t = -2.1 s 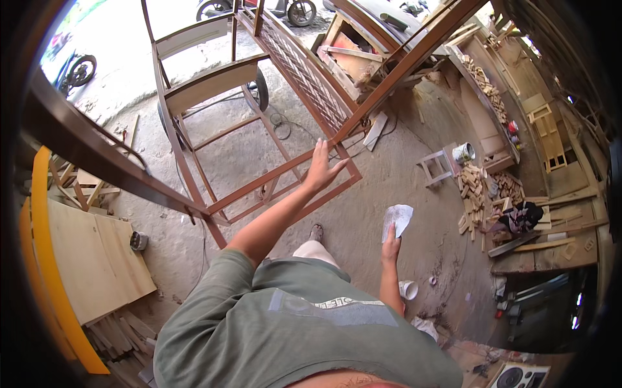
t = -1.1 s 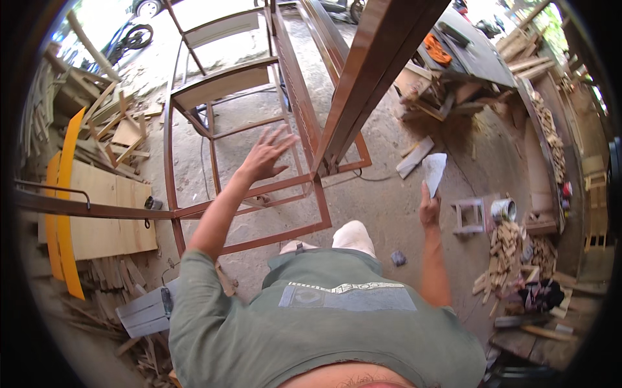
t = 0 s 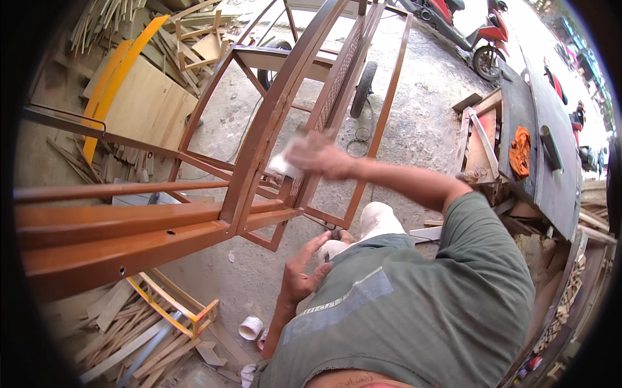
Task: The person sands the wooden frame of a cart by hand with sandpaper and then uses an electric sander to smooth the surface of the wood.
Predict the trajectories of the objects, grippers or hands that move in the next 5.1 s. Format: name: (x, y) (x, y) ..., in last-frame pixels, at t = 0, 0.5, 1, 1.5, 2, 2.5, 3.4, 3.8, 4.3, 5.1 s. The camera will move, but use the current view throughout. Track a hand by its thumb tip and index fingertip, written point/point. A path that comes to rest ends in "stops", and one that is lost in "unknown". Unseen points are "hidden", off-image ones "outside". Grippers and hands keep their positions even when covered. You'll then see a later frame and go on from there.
sheet of sandpaper: (285, 161) (314, 101) (337, 47) (351, 28) (337, 60) (349, 40) (320, 112) (304, 141) (277, 182) (269, 172)
left hand: (332, 265)/(325, 237) (321, 188)/(280, 180) (341, 140)/(307, 126) (328, 144)/(294, 135) (334, 137)/(302, 124) (334, 140)/(302, 125) (328, 158)/(295, 151) (354, 217)/(329, 214) (337, 235)/(318, 234) (261, 254)/(228, 222)
right hand: (321, 159)/(287, 158) (337, 101)/(318, 92) (356, 53)/(340, 41) (363, 33)/(355, 21) (354, 58)/(342, 47) (360, 42)/(352, 32) (341, 111)/(316, 98) (319, 138)/(291, 136) (301, 181)/(274, 188) (286, 187)/(259, 163)

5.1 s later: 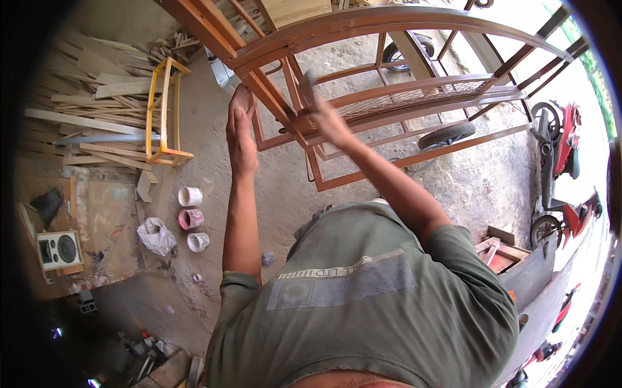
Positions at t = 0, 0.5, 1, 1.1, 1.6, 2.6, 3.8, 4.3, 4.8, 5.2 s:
sheet of sandpaper: (308, 89) (279, 96) (297, 92) (304, 86) (307, 87) (289, 111) (367, 109) (348, 105) outside (206, 16)
brown hinged folding shutter frame: (394, 19) (394, 19) (394, 19) (394, 19) (394, 19) (394, 19) (382, 39) (375, 61) (404, 101) (427, 93)
thin brown metal hook rod: hidden (216, 7) outside outside outside (166, 20) (149, 32) (140, 44) (141, 44) (165, 47)
left hand: (234, 111)/(243, 82) (235, 75)/(216, 71) outside outside outside (221, 34)/(205, 41) (220, 29)/(154, 49) (217, 77)/(227, 95) (228, 128)/(231, 148) (235, 130)/(238, 148)
right hand: (308, 111)/(307, 77) (277, 111)/(279, 91) (292, 109)/(293, 89) (300, 102)/(298, 86) (303, 102)/(299, 92) (284, 134)/(287, 103) (369, 129)/(365, 114) (349, 127)/(347, 101) (152, 41)/outside (200, 56)/(208, 0)

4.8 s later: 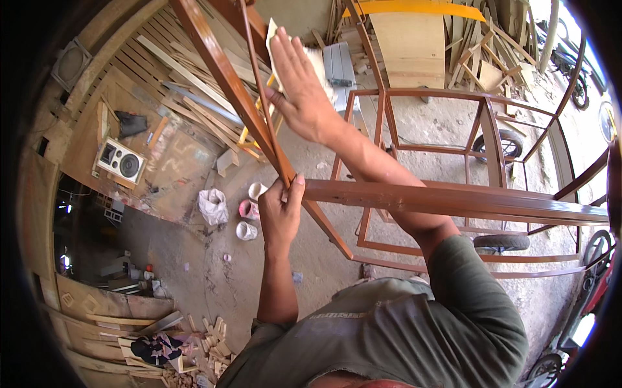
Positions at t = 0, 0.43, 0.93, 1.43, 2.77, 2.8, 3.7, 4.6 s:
sheet of sandpaper: (276, 53) (312, 86) hidden hidden (431, 222) (431, 223) (432, 279) hidden
brown hinged folding shutter frame: (457, 201) (461, 210) (474, 215) (479, 213) (513, 218) (514, 217) (521, 187) (509, 225)
thin brown metal hook rod: (260, 92) (277, 106) (291, 94) (293, 86) (309, 72) (308, 74) (283, 96) (289, 139)
left hand: (300, 177)/(299, 188) (303, 182)/(302, 191) (309, 189)/(304, 197) (311, 185)/(307, 194) (317, 190)/(316, 188) (317, 190)/(316, 188) (308, 192)/(321, 181) (280, 176)/(310, 175)
right hand: (269, 95)/(280, 44) (301, 115)/(316, 74) (283, 84)/(288, 36) (278, 62)/(279, 11) (443, 231)/(438, 226) (442, 235)/(439, 230) (441, 294)/(443, 279) unknown

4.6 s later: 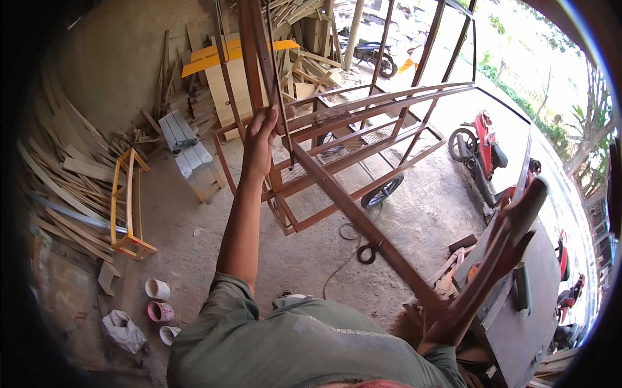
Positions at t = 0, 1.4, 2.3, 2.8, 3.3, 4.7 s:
sheet of sandpaper: (528, 204) (438, 216) (491, 208) outside outside hidden
brown hinged folding shutter frame: (389, 105) (386, 98) (392, 100) (392, 90) (373, 25) hidden
thin brown metal hook rod: (277, 82) (296, 92) hidden hidden (272, 38) (269, 58)
left hand: (273, 110)/(285, 113) (298, 93)/(307, 89) (291, 110)/(285, 99) (247, 52)/(272, 60) (286, 64)/(288, 67) (272, 123)/(270, 121)
right hand: (528, 234)/(522, 203) (449, 233)/(442, 223) (493, 230)/(490, 214) (488, 6)/outside outside unknown

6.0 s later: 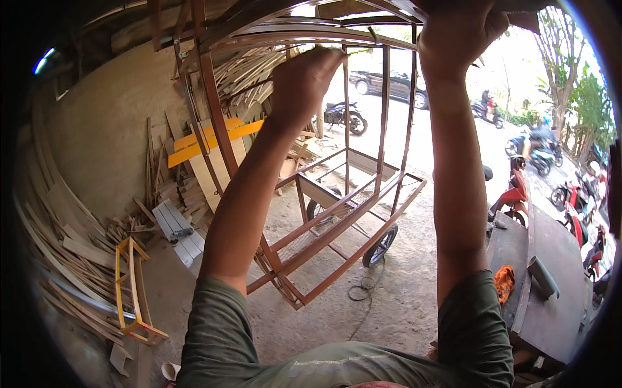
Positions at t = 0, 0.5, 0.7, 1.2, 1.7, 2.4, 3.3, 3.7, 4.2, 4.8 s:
sheet of sandpaper: hidden hidden hidden outside hidden hidden hidden outside (525, 127) (244, 216)
brown hinged folding shutter frame: (321, 27) (337, 24) outside (371, 35) (372, 31) (379, 33) (347, 31) (359, 16) (298, 29) (298, 29)
thin brown metal hook rod: (277, 76) (310, 26) (302, 11) (301, 13) (301, 16) (293, 14) (257, 14) (257, 23) (257, 33) (260, 49)
left hand: (347, 64)/(345, 61) (300, 36)/(301, 29) (290, 32)/(289, 25) (267, 42)/(267, 37) (285, 23)/(282, 23) (279, 26)/(275, 26) (257, 25)/(252, 26) (253, 24)/(242, 25) (249, 73)/(242, 52) (215, 112)/(214, 122)

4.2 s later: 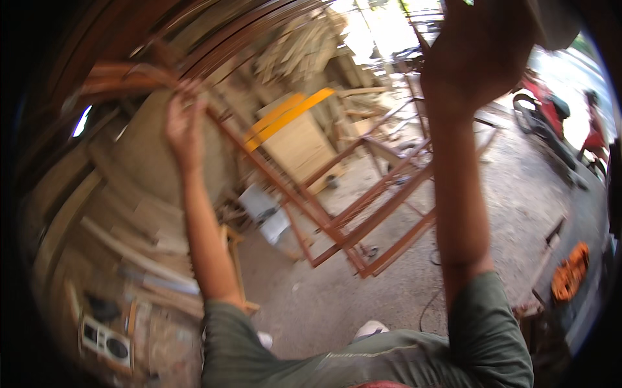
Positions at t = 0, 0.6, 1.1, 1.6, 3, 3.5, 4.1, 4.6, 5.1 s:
sheet of sandpaper: (554, 24) (281, 204) (213, 137) (197, 120) (258, 183) (266, 192) (295, 202) (405, 264) (335, 263)
thin brown metal hook rod: (170, 80) (183, 88) (183, 88) (183, 88) hidden hidden hidden hidden hidden
left hand: (195, 103)/(186, 87) (218, 125)/(225, 131) (219, 140)/(227, 129) (262, 161)/(283, 153) (240, 129)/(242, 128) (242, 139)/(246, 134) (270, 163)/(272, 158) (294, 189)/(297, 187) (291, 199)/(287, 190)
right hand: (429, 0)/outside (287, 221)/(278, 201) (219, 146)/(210, 120) (203, 135)/(197, 105) (268, 198)/(273, 174) (278, 207)/(281, 183) (290, 218)/(300, 196) (385, 273)/(394, 272) (327, 276)/(327, 268)

